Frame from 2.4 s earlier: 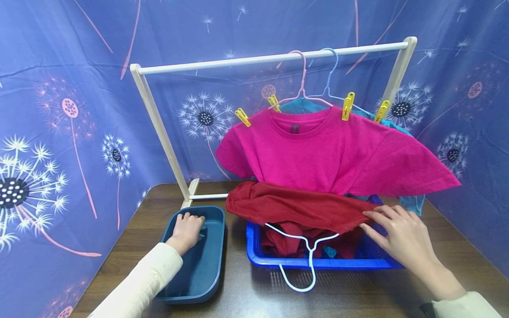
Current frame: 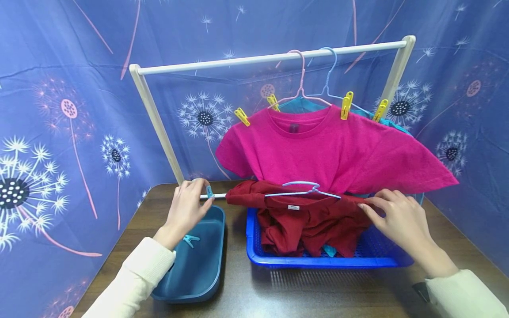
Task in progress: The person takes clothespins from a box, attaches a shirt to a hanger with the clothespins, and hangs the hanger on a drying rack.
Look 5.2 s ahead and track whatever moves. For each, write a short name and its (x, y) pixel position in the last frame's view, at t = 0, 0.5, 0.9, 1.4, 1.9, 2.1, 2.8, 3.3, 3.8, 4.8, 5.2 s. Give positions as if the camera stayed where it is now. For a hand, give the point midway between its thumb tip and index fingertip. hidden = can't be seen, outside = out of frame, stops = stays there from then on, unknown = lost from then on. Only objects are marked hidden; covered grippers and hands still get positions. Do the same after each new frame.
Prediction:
light blue wire hanger: (310, 190) (311, 187) (312, 184) (312, 184) (313, 184) (313, 182) (313, 182) (311, 185) (312, 178) stops
light blue clothespin: (209, 192) (218, 184) (229, 184) (242, 189) (248, 191) (249, 190) (251, 191) (252, 192) (252, 188) stops
left hand: (214, 195) (221, 186) (230, 185) (243, 189) (250, 191) (250, 191) (251, 192) (254, 193) (251, 189) (209, 221) (199, 234)

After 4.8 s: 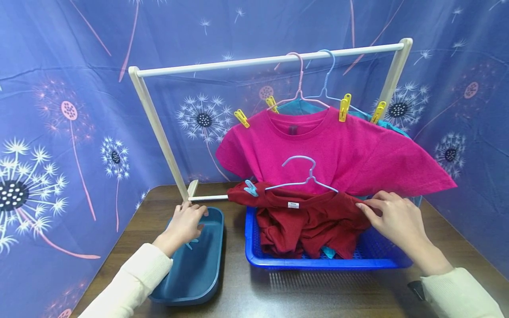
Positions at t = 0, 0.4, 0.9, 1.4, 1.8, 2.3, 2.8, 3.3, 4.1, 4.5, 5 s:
light blue clothespin: (192, 242) (192, 242) (194, 240) (196, 239) (197, 236) (198, 232) (199, 227) (206, 204) (222, 176) (237, 173) (260, 183)
left hand: (208, 223) (198, 236) (196, 240) (198, 241) (198, 246) (202, 240) (206, 228) (214, 204) (229, 176) (244, 172) (268, 182)

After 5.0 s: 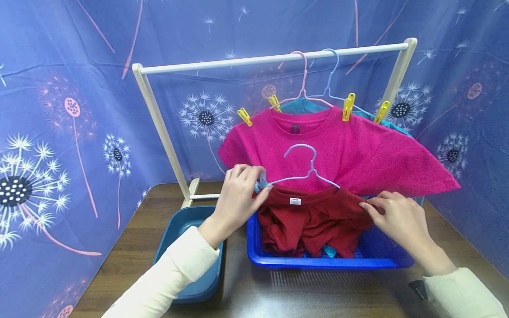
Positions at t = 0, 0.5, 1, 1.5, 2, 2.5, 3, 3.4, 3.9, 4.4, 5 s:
dark red T-shirt: (307, 217) (310, 218) (316, 224) (316, 231) stops
light blue clothespin: (263, 182) (292, 194) (321, 202) (346, 196) (353, 188) (354, 185) (353, 186) (352, 186) stops
left hand: (271, 180) (300, 196) (328, 204) (354, 199) (361, 187) (361, 184) (360, 187) (358, 189) (356, 191) (357, 187) (355, 187)

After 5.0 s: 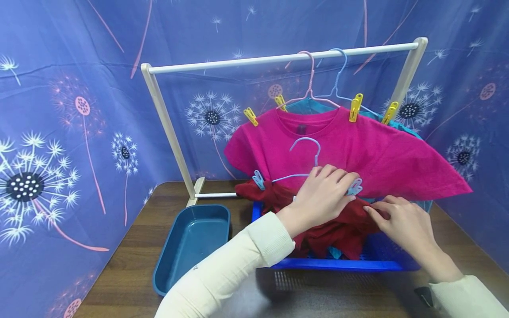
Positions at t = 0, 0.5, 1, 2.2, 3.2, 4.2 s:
dark red T-shirt: (320, 230) (314, 224) (310, 220) (310, 219) (309, 215) (308, 192)
light blue wire hanger: (316, 163) (316, 167) (316, 167) (315, 168) (315, 158) (309, 100)
light blue clothespin: (258, 180) (258, 181) hidden (258, 181) (254, 175) (244, 135)
light blue clothespin: (355, 187) (354, 189) (354, 188) (355, 190) (356, 180) (358, 129)
left hand: (361, 188) (326, 191) (290, 179) (247, 188) (241, 183) (228, 146)
right hand: (378, 211) (378, 212) (378, 212) (378, 212) (382, 204) (388, 159)

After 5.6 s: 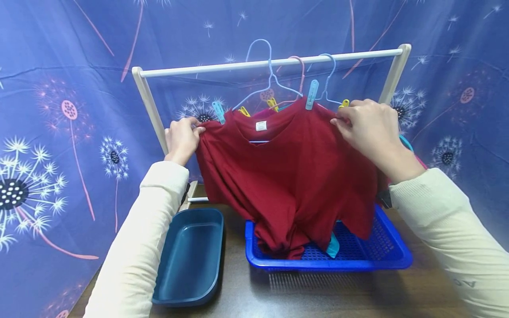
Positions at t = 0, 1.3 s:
light blue wire hanger: (270, 78) (268, 96)
light blue clothespin: (219, 111) (223, 125)
light blue clothespin: (312, 95) (306, 113)
left hand: (206, 125) (205, 148)
right hand: (344, 118) (338, 137)

